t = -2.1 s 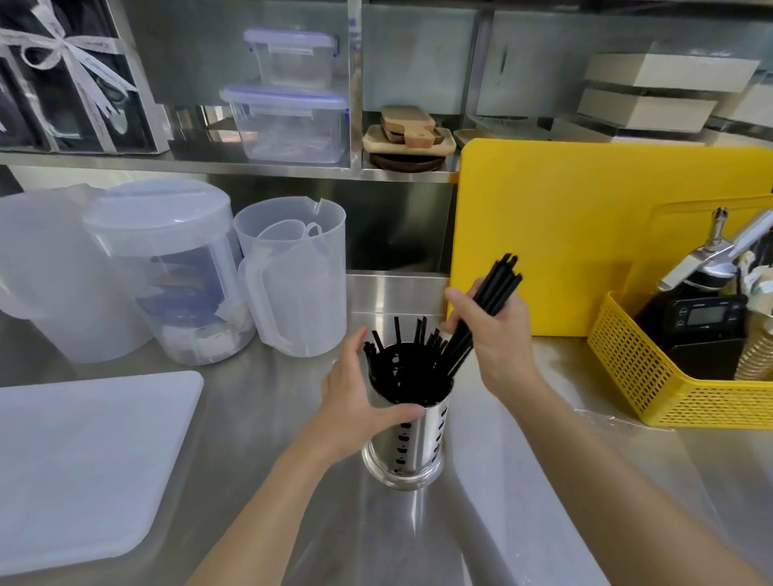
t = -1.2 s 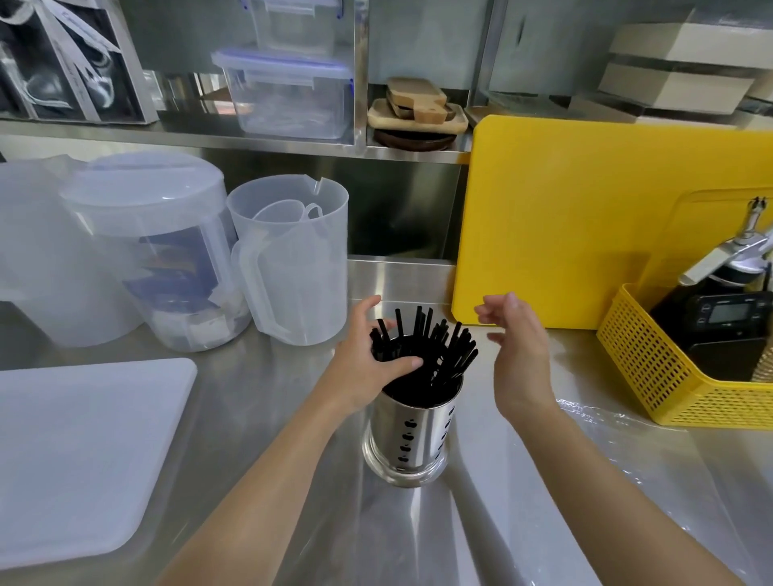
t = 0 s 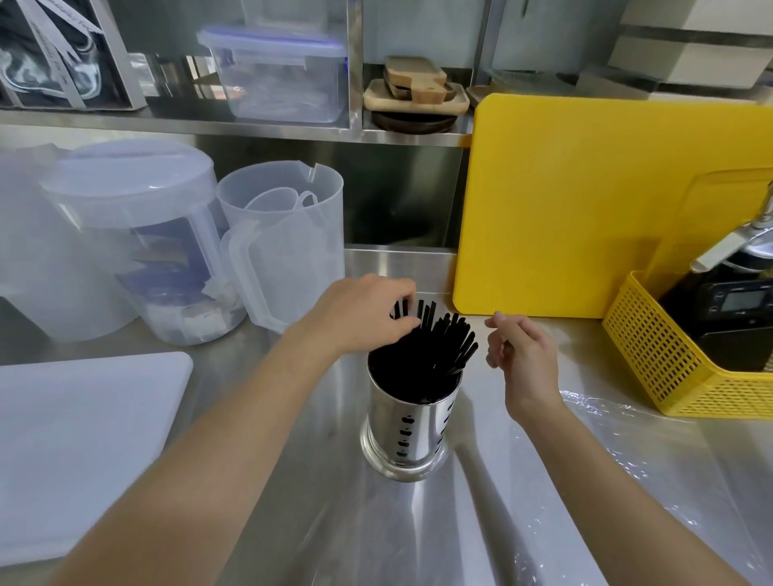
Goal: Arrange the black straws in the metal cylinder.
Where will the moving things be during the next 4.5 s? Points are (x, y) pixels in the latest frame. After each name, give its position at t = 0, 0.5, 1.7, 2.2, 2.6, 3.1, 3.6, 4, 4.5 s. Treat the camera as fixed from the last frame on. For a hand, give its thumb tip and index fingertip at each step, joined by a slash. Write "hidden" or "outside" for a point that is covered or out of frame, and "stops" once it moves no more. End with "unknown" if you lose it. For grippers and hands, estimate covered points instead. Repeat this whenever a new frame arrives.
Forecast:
bunch of black straws: (399, 332) (398, 310) (391, 299) (422, 370) (425, 387) (417, 396) (414, 389) (395, 396) (403, 388)
left hand: (421, 311)/(411, 306) (415, 274)/(394, 284) (412, 251)/(415, 265) (459, 326)/(474, 333) (460, 335)/(481, 337) (457, 344)/(468, 351) (441, 336)/(472, 318) (406, 320)/(403, 348) (402, 327)/(416, 323)
right hand: (493, 317)/(489, 332) (507, 320)/(502, 330) (379, 339)/(371, 345) (444, 270)/(438, 301) (444, 288)/(466, 307) (466, 270)/(478, 293) (398, 302)/(427, 327) (506, 254)/(489, 287) (435, 298)/(445, 378)

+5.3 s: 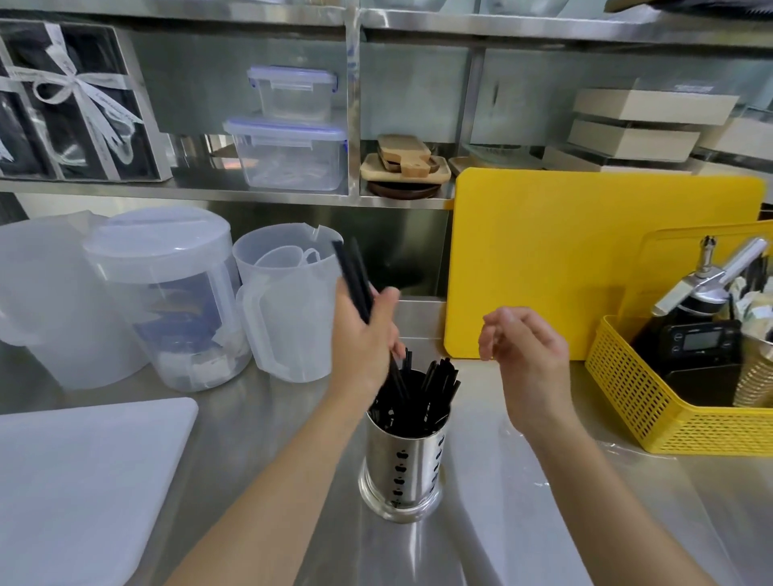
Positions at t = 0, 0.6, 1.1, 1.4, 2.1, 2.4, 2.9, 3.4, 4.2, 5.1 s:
bunch of black straws: (370, 317) (400, 348) hidden hidden hidden hidden hidden hidden hidden hidden
bunch of black straws: hidden hidden hidden hidden hidden hidden hidden (382, 373) (393, 325) (395, 360)
left hand: (392, 286)/(382, 293) (410, 304)/(405, 297) (429, 362)/(420, 346) (422, 362)/(419, 349) (349, 340)/(356, 339) (361, 352)/(367, 351) (367, 362)/(371, 357) (381, 380)/(384, 354) (404, 318)/(414, 310) (410, 310)/(431, 327)
right hand: (499, 312)/(484, 324) (454, 334)/(454, 341) (407, 355)/(404, 352) (409, 339)/(403, 343) (390, 345)/(401, 344) (376, 357)/(380, 351) (382, 364)/(376, 357) (375, 365)/(370, 361) (380, 284)/(376, 281) (409, 280)/(430, 298)

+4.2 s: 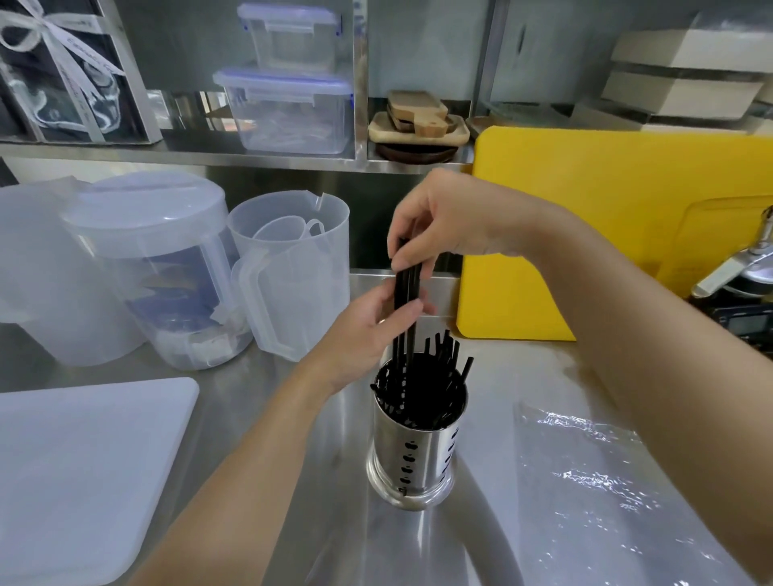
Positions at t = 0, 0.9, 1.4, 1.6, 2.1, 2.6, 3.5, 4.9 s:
bunch of black straws: (406, 308) (411, 353) (406, 384) (408, 389) (367, 401) (350, 315) (444, 294) (413, 395)
left hand: (419, 300)/(430, 291) (428, 294)/(453, 314) (435, 334)/(449, 340) (441, 346)/(461, 349) (409, 332)/(398, 361) (308, 239)/(329, 251) (466, 303)/(467, 313) (418, 355)/(419, 328)
right hand: (392, 262)/(388, 258) (428, 259)/(453, 280) (424, 292)/(436, 306) (421, 290)/(426, 310) (574, 186)/(568, 204) (396, 367)/(392, 354) (408, 266)/(432, 279) (394, 354)/(387, 313)

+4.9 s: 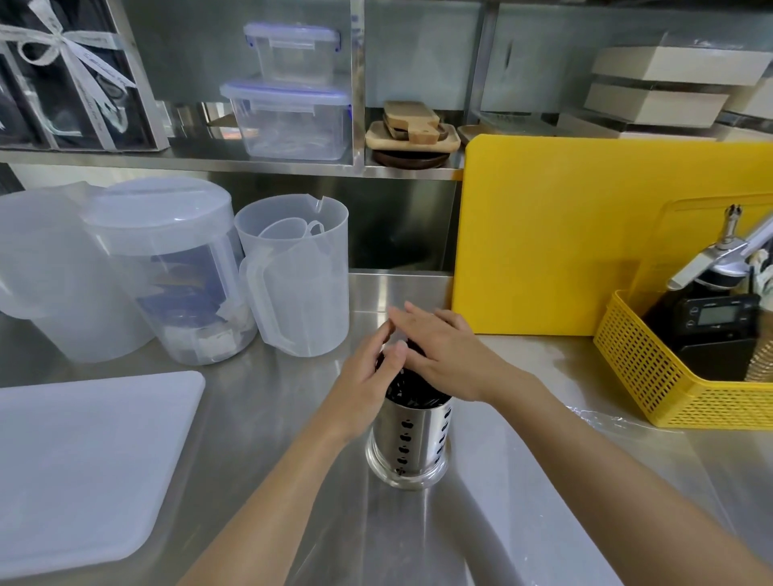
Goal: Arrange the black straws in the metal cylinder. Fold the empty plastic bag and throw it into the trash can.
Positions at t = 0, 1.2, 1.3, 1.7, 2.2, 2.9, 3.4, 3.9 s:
clear plastic bag: (616, 495) (616, 495) (616, 495) outside outside outside outside outside
left hand: (413, 338)/(414, 316) (601, 518)/(555, 454) (573, 529)/(520, 462) (564, 515)/(545, 517) (545, 509)/(563, 504) (537, 535)/(584, 554) (613, 548)/(630, 506) (673, 529)/(595, 490)
right hand: (390, 339)/(385, 303) (712, 530)/(738, 515) (720, 562)/(751, 559) (729, 574)/outside outside outside outside/(757, 551) (772, 567)/outside

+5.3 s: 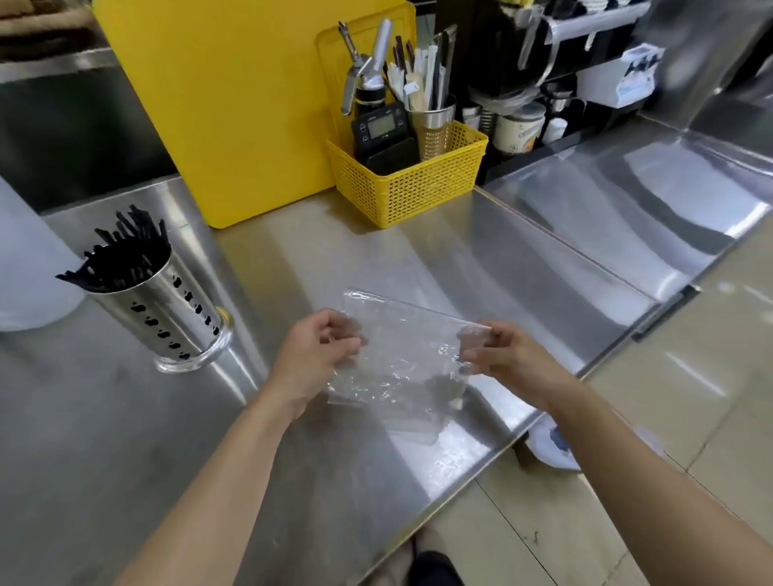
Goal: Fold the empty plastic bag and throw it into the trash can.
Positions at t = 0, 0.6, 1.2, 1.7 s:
clear plastic bag: (401, 365) (650, 393) (735, 414) (604, 429)
left hand: (358, 343)/(358, 329) (564, 379)/(610, 377) (701, 405)/(682, 381) (581, 438)/(588, 432)
right hand: (464, 363)/(456, 342) (721, 407)/(696, 388) (769, 420)/outside (633, 446)/(635, 437)

